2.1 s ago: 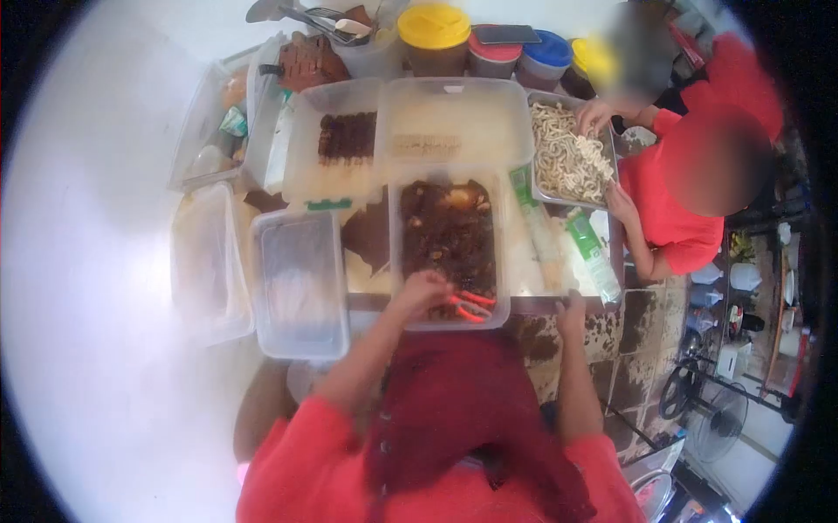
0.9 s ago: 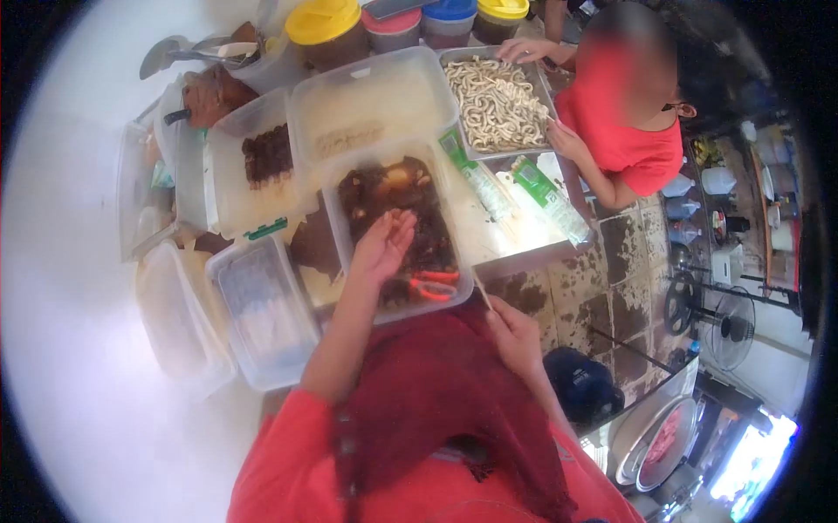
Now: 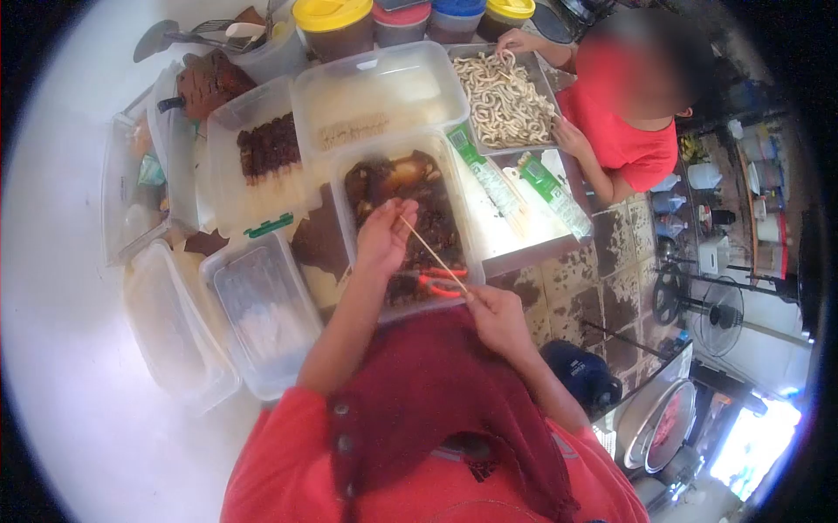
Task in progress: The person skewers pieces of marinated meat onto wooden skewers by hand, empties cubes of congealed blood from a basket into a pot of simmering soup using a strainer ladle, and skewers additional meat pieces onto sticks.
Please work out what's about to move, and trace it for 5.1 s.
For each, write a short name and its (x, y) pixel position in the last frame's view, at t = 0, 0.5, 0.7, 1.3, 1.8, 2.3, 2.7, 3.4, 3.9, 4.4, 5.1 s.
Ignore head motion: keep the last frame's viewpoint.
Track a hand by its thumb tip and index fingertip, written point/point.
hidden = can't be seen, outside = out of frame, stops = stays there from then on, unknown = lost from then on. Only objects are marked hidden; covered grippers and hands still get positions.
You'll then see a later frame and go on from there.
wooden skewer: (435, 255) (431, 257) (423, 246) (470, 230) (466, 237) (468, 237) (462, 234) (459, 246) (442, 252) stops
small pale piece of fat: (398, 214) (399, 221) (407, 230) (480, 245) (483, 270) (487, 270) (481, 269) (479, 281) (465, 288) (465, 287) (462, 281)
left hand: (388, 203)/(397, 201) (390, 209)/(400, 210) (403, 220)/(413, 223) (438, 241)/(446, 227) (434, 239)/(441, 227) (422, 253)/(421, 246) (433, 253)/(430, 254) (404, 229)/(399, 234) (407, 198)/(417, 193) (405, 194)/(414, 188) (413, 196)/(422, 194)
right hand: (471, 296)/(466, 287) (458, 287)/(449, 280) (449, 277)/(446, 281) (487, 257)/(486, 260) (492, 281)/(489, 282) (497, 281)/(494, 281) (494, 280)/(491, 279) (489, 288)/(487, 288) (475, 299)/(469, 297) (476, 297)/(472, 296) (470, 291)/(468, 290)

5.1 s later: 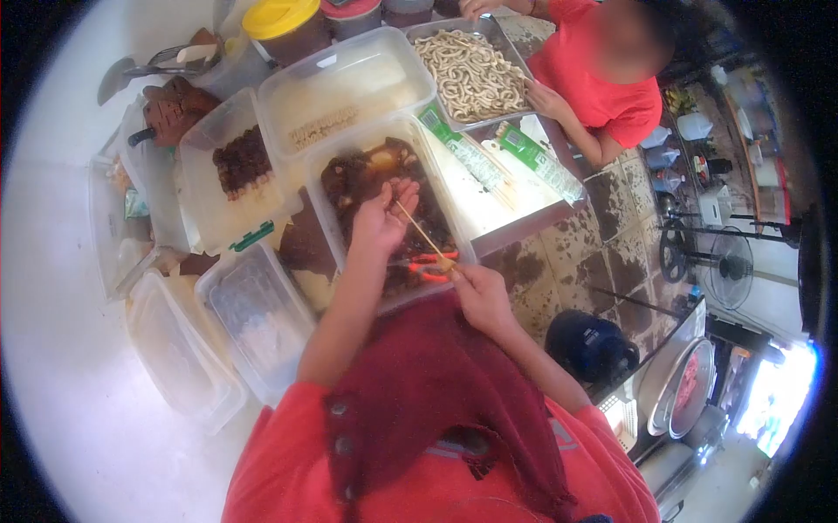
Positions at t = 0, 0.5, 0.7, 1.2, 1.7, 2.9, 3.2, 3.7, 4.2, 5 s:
wooden skewer: (424, 235) (431, 232) (433, 232) (434, 233) (432, 231) (427, 227) (430, 226) (422, 226) (406, 226) (408, 207)
small pale piece of fat: (446, 264) (454, 260) (456, 260) (452, 261) (463, 264) (454, 260) (456, 259) (446, 258) (426, 254) (428, 235)
left hand: (386, 184)/(395, 181) (381, 176)/(392, 173) (386, 176)/(397, 172) (391, 176)/(406, 173) (391, 173)/(406, 179) (377, 162)/(395, 158) (380, 159)/(397, 153) (377, 167)/(392, 163) (368, 174)/(381, 174) (393, 181)/(406, 181)
right hand: (456, 274)/(454, 272) (464, 272)/(459, 269) (465, 271)/(459, 270) (461, 272)/(459, 270) (476, 273)/(472, 276) (465, 270)/(457, 269) (464, 270)/(458, 267) (454, 269)/(450, 264) (439, 266)/(437, 270) (436, 244)/(435, 246)

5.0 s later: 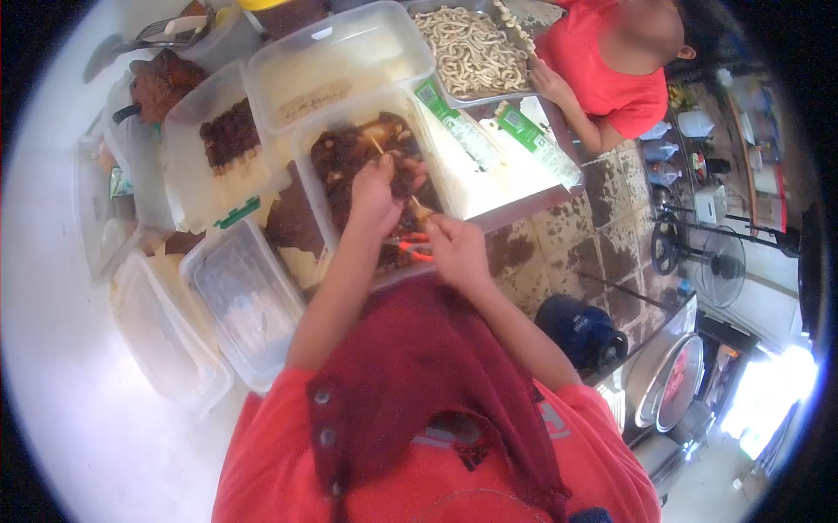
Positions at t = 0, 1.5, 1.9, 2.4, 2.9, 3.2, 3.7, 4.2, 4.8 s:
wooden skewer: (402, 183) (431, 184) (435, 187) (414, 199) (415, 203) (421, 202) (418, 202) (428, 195) (423, 195)
small pale piece of fat: (422, 213) (456, 220) (457, 224) (443, 238) (448, 237) (459, 240) (452, 235) (457, 236) (448, 235)
reddish-brown marinated meat piece: (402, 180) (437, 188) (438, 193) (417, 202) (420, 205) (427, 208) (423, 205) (429, 197) (424, 197)
dark marinated meat piece: hidden hidden (379, 167) (367, 146) (372, 148) (378, 150) (385, 154) (386, 145) (397, 153)
left hand: (386, 156)/(401, 156) (389, 164)/(385, 151) (379, 179)/(375, 168) (371, 149)/(376, 140) (373, 145)/(380, 140) (383, 152)/(388, 143) (387, 156)/(395, 150) (380, 135)/(394, 132) (390, 136)/(402, 134)
right hand: (430, 223)/(428, 225) (464, 228)/(456, 232) (466, 236)/(456, 237) (455, 251)/(446, 245) (459, 252)/(454, 248) (473, 247)/(469, 248) (464, 245)/(457, 243) (466, 246)/(459, 238) (457, 249)/(449, 239)

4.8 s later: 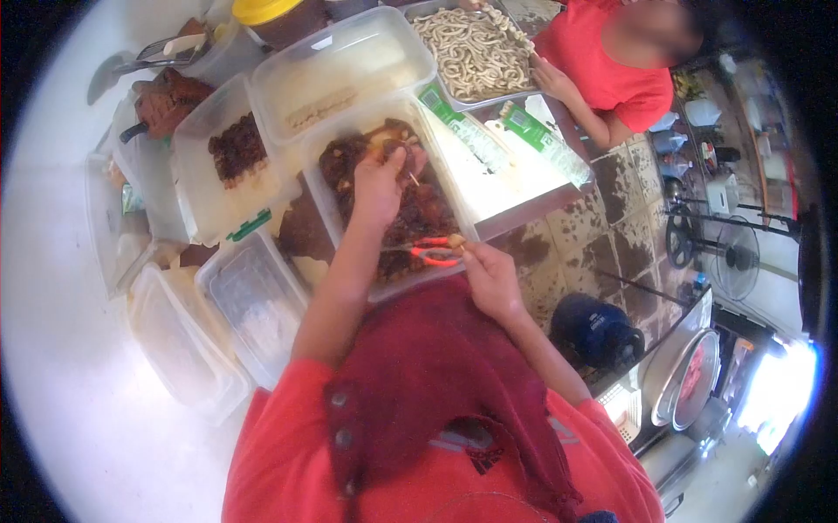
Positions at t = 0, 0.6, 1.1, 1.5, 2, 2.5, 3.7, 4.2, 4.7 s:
wooden skewer: (429, 201) (428, 201) (423, 199) (409, 213) (422, 209) (429, 207) (423, 209) stops
small pale piece of fat: (456, 241) (455, 240) (448, 236) (436, 242) (457, 245) (459, 243) (459, 243) (455, 248) (453, 247)
reddish-brown marinated meat piece: (431, 204) (430, 204) (427, 205) (416, 219) (431, 217) (435, 214) (434, 218) stops
dark marinated meat piece: (402, 161) (400, 160) (402, 168) (390, 192) (407, 194) (416, 190) (410, 195) stops
left hand: (394, 145)/(406, 142) (385, 142)/(402, 139) (387, 151)/(400, 150) (376, 176)/(389, 175) (369, 160)/(362, 153) (394, 171)/(390, 153) (380, 166)/(385, 164) (380, 172)/(379, 165) (388, 175)/(389, 169)
right hand: (466, 254)/(457, 244) (465, 252)/(455, 245) (457, 247)/(450, 237) (446, 249)/(437, 244) (463, 252)/(460, 252) stops

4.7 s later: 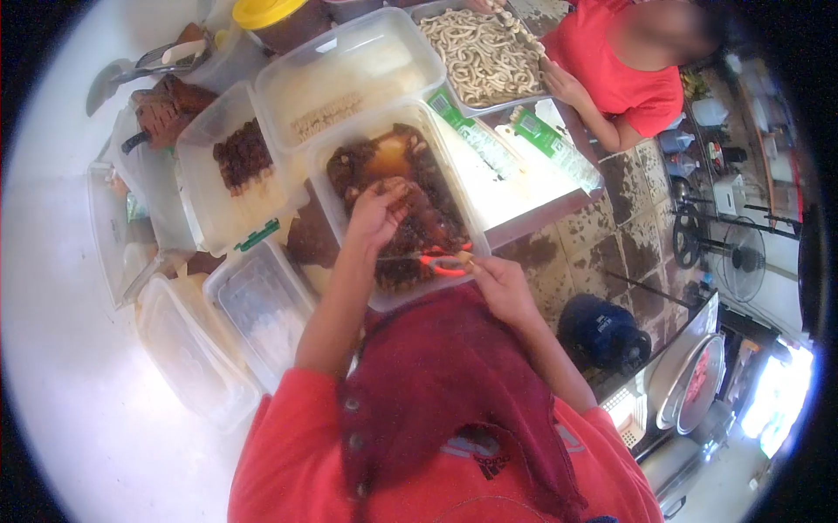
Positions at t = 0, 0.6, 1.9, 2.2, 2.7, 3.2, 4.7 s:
wooden skewer: (431, 226) (432, 222) (446, 203) (442, 202) (448, 198) (436, 211) (440, 240)
small pale piece of fat: (465, 260) (469, 259) (478, 257) (477, 257) (482, 252) (474, 258) (472, 269)
reddish-brown marinated meat piece: (440, 234) (443, 231) (457, 224) (453, 221) (460, 215) hidden hidden
dark marinated meat piece: (420, 213) (422, 210) (435, 182) (430, 184) (437, 178) hidden hidden
small brown marinated meat piece: (398, 194) (398, 187) (410, 149) (406, 148) (413, 144) hidden hidden
left hand: (398, 185)/(399, 179) (386, 172)/(396, 171) (399, 166)/(426, 157) (385, 146)/(412, 134) (399, 134)/(414, 130) (390, 158)/(400, 142) (386, 203)/(396, 167)
right hand: (475, 267)/(471, 265) (480, 270)/(474, 267) (489, 266)/(475, 264) (488, 267)/(476, 266) (492, 265)/(484, 256) (481, 281)/(467, 270) (478, 295)/(468, 275)

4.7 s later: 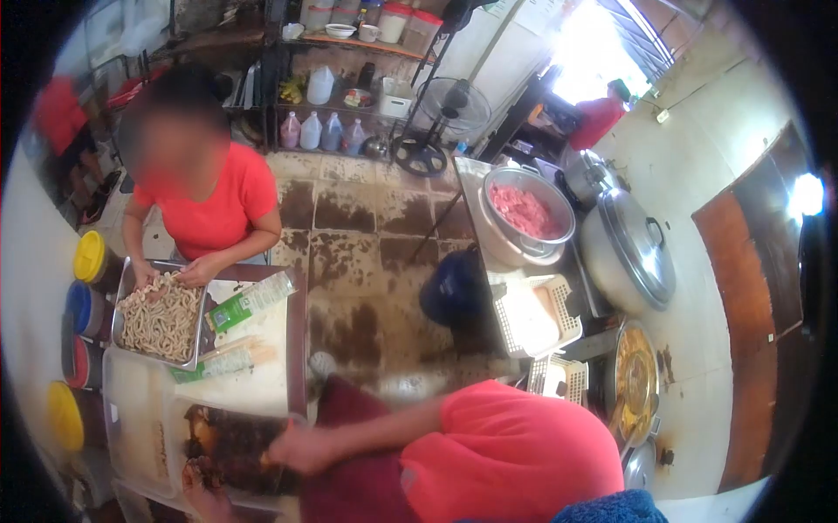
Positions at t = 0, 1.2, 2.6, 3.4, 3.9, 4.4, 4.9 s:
wooden skewer: (236, 471) (220, 454) (224, 465) (208, 446) (218, 446) (208, 450) (206, 440)
small pale piece of fat: (267, 459) (263, 451) (264, 457) (249, 453) (258, 452) (248, 451) (241, 440)
reddish-brown marinated meat piece: hidden (235, 453) (238, 461) (224, 450) (233, 450) (221, 451) (220, 441)
dark marinated meat piece: hidden (210, 454) (216, 467) (199, 443) (209, 446) (197, 449) (184, 439)
small brown marinated meat piece: hidden (178, 457) (194, 472) (173, 445) (184, 446) (173, 450) (164, 440)
left hand: (214, 477)/(194, 457) (168, 458)/(171, 451) (184, 472)/(188, 464) (166, 460)/(168, 448) (171, 448)/(172, 440) (167, 451)/(169, 442) (189, 447)/(189, 436)
right hand: (287, 464)/(273, 462) (273, 452)/(265, 448) (274, 455)/(268, 454) (259, 456)/(254, 456) (266, 452)/(265, 453) (256, 453)/(258, 453) (254, 441)/(255, 446)

